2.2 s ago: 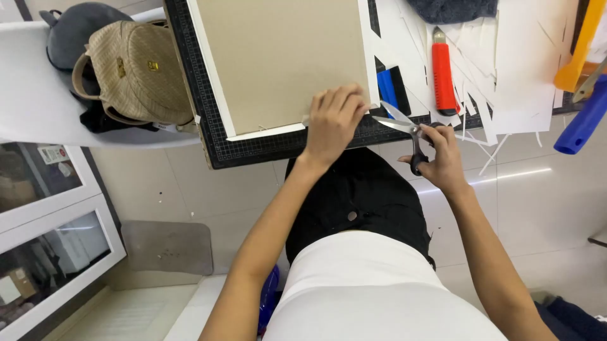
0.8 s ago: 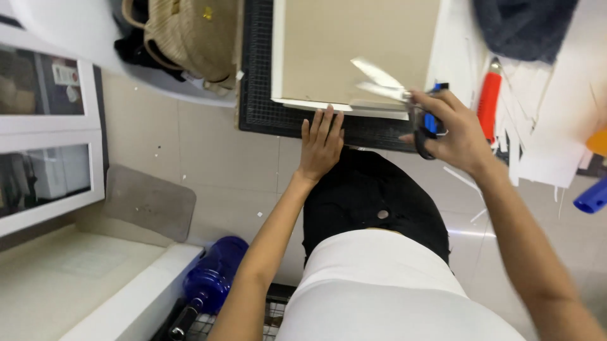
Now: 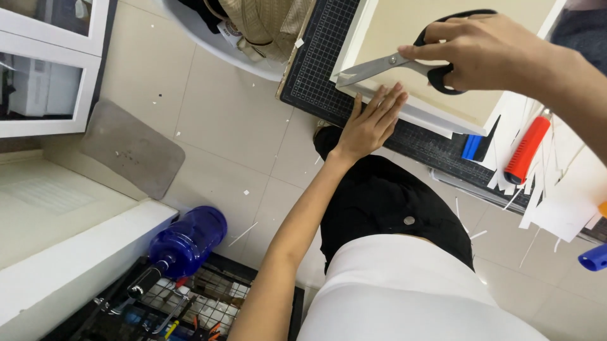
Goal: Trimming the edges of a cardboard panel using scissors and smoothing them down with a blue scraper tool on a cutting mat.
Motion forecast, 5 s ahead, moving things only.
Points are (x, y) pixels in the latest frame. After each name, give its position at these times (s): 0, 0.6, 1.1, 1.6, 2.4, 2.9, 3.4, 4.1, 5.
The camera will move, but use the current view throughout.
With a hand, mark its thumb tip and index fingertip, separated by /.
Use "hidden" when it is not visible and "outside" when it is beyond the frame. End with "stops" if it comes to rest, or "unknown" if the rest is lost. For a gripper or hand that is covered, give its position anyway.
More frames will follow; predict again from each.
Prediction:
cardboard panel with white edges: (460, 28) (458, 29) (467, 23) (467, 22) (462, 23) (464, 11) (461, 6) (468, 11) outside
black-handled scissors: (403, 59) (398, 53) outside (569, 158) stops
blue scraper with black edge: (477, 146) (477, 146) (477, 146) (477, 146) (552, 111) (555, 39) outside outside (565, 144)
left hand: (398, 117)/(406, 95) (396, 116)/(407, 95) (404, 102)/(404, 108) (487, 142)/(502, 103) (469, 148)/(501, 138) (477, 138)/(506, 132) (474, 138)/(506, 131) (476, 138)/(473, 139) (445, 118)/(476, 94)
right hand: (451, 67)/(402, 50) (441, 52)/(399, 42) (593, 124)/outside (522, 152)/(534, 141) (562, 115)/(563, 107) (547, 34)/(564, 35) outside outside outside

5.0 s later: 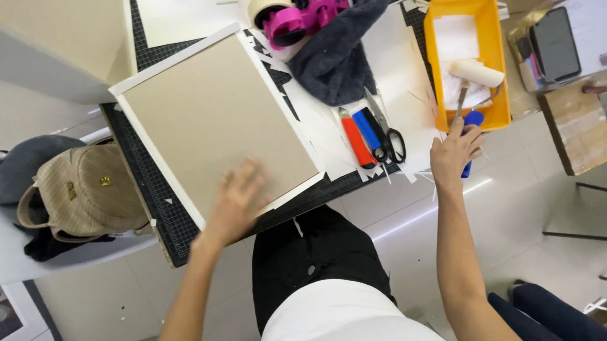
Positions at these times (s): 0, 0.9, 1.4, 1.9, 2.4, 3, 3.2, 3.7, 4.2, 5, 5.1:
cardboard panel with white edges: (218, 123) (213, 178) (218, 143) (217, 142) (219, 145) (218, 148) (219, 147) (218, 144) (218, 145) (223, 149) (232, 145)
black-handled scissors: (383, 126) (383, 126) (383, 124) (382, 151) (347, 193) (346, 190) (347, 189) (249, 200) (213, 217) (379, 115) (382, 125)
left hand: (269, 199)/(269, 173) (172, 262)/(169, 268) (284, 223)/(281, 225) (294, 197)/(287, 200) (293, 198)/(287, 203) (293, 198)/(287, 203) (293, 198)/(286, 203) (288, 198)/(287, 194) (281, 199)/(286, 192) (284, 211)/(282, 216) (303, 202)/(301, 207)
right hand: (439, 140)/(458, 120) (230, 83)/(246, 85) (381, 155)/(388, 133) (374, 183)/(390, 148) (354, 217)/(348, 188) (351, 210)/(348, 187) (353, 207)/(352, 187) (282, 210)/(243, 202) (248, 213)/(212, 221) (381, 140)/(379, 121) (381, 146)/(382, 129)

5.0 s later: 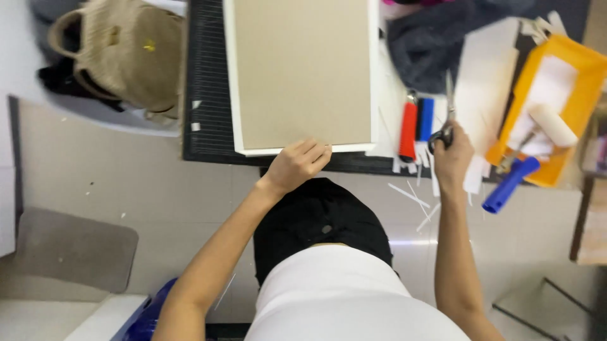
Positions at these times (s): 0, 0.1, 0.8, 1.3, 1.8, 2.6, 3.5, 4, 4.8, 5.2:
cardboard panel with white edges: (302, 62) (310, 63) (312, 53) (310, 55) (303, 56) (303, 82) (306, 84) (307, 85) (303, 84) (300, 67)
black-handled scissors: (450, 116) (442, 128) stops
wooden-handled glue brush: (517, 152) (517, 152) (547, 133) (557, 129) (546, 137) (296, 201) (297, 203) (275, 209) (307, 202) (402, 192)
left hand: (327, 152)/(322, 157) (347, 155)/(343, 158) (345, 145)/(382, 142) (342, 141)/(383, 140) (339, 143)/(378, 141) (269, 169)/(277, 139) (270, 172)/(277, 141) (269, 173)/(275, 145) (273, 171)/(275, 144) (276, 171)/(274, 144)
right hand: (439, 139)/(450, 119) (431, 147)/(442, 131) (548, 120)/(547, 127) (554, 118)/(545, 124) (537, 130)/(532, 140) (283, 178)/(282, 182) (283, 177)/(283, 183) (263, 184)/(262, 190) (297, 179)/(294, 181) (397, 164)/(389, 167)

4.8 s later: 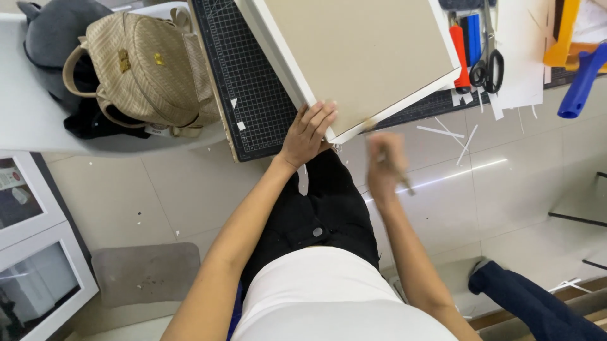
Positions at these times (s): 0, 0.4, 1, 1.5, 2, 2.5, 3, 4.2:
cardboard panel with white edges: (351, 38) (343, 20) outside outside (353, 8) (356, 7) (360, 6) (352, 15)
wooden-handled glue brush: (391, 159) (495, 117) (592, 75) outside (498, 100) (465, 106) (520, 82) (459, 116)
left hand: (341, 141)/(338, 112) (346, 139)/(336, 113) (348, 123)/(350, 106) (382, 101)/(400, 77) (401, 96)/(409, 71) (392, 102)/(414, 64) (421, 92)/(422, 62) (353, 132)/(394, 69)
right hand: (375, 140)/(373, 142) (484, 89)/(473, 95) (590, 49)/(575, 59) (602, 1)/(603, 6) (478, 75)/(471, 81) (439, 92)/(429, 104) (500, 62)/(488, 69) (430, 100)/(419, 116)

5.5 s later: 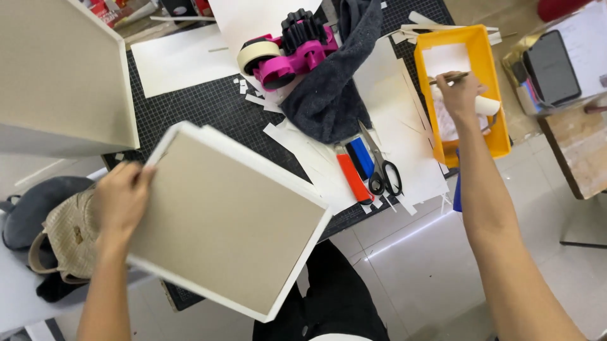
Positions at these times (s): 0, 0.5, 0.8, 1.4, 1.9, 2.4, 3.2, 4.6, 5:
cardboard panel with white edges: (228, 223) (195, 250) (227, 193) (218, 176) (220, 176) (217, 175) (213, 191) (222, 199) (224, 201)
wooden-handled glue brush: (450, 78) (480, 116) (470, 130) (356, 228) (326, 246) (368, 225) (306, 270) (245, 325) (257, 307)
left hand: (152, 168)/(145, 188) (151, 337)/outside (241, 279)/(242, 279) (278, 251)/(276, 245) (278, 236)/(279, 239) (278, 237)/(281, 238) (224, 275)/(227, 278) (228, 269)/(209, 265) (227, 273)/(209, 261)
right hand: (436, 74)/(436, 80) (461, 109)/(468, 98) (456, 125)/(460, 126) (335, 214)/(329, 217) (306, 232)/(307, 238) (342, 209)/(340, 215) (283, 250)/(281, 257) (225, 297)/(220, 302) (236, 282)/(236, 287)

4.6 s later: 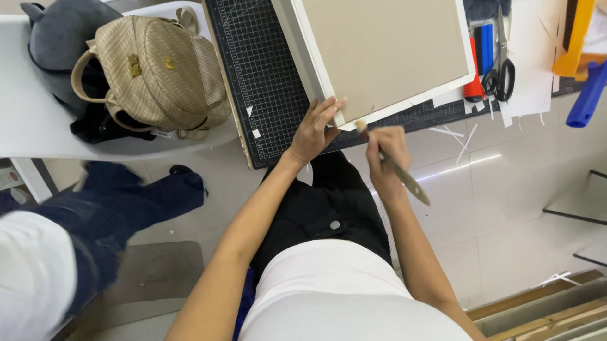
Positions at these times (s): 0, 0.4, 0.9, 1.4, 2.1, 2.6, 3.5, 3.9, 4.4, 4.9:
cardboard panel with white edges: (379, 28) (382, 30) (382, 33) (385, 26) (394, 15) (389, 19) (388, 9) (389, 6) outside outside
wooden-handled glue brush: (394, 166) (394, 157) (409, 165) (395, 154) (450, 129) (449, 131) (472, 125) (463, 117) (542, 97) outside
left hand: (345, 124)/(336, 108) (345, 126)/(337, 105) (347, 124)/(333, 100) (351, 123)/(337, 98) (399, 135)/(404, 100) (400, 141)/(408, 96) (404, 139)/(416, 92) (403, 140)/(414, 91) (412, 136)/(421, 87) (497, 145)/(517, 120)
right hand: (371, 136)/(366, 140) (374, 129)/(370, 135) (385, 130)/(376, 135) (367, 130)/(364, 137) (433, 101)/(427, 105) (430, 101)/(424, 107) (449, 100)/(442, 109) (446, 92)/(440, 101) (523, 70)/(508, 77) outside

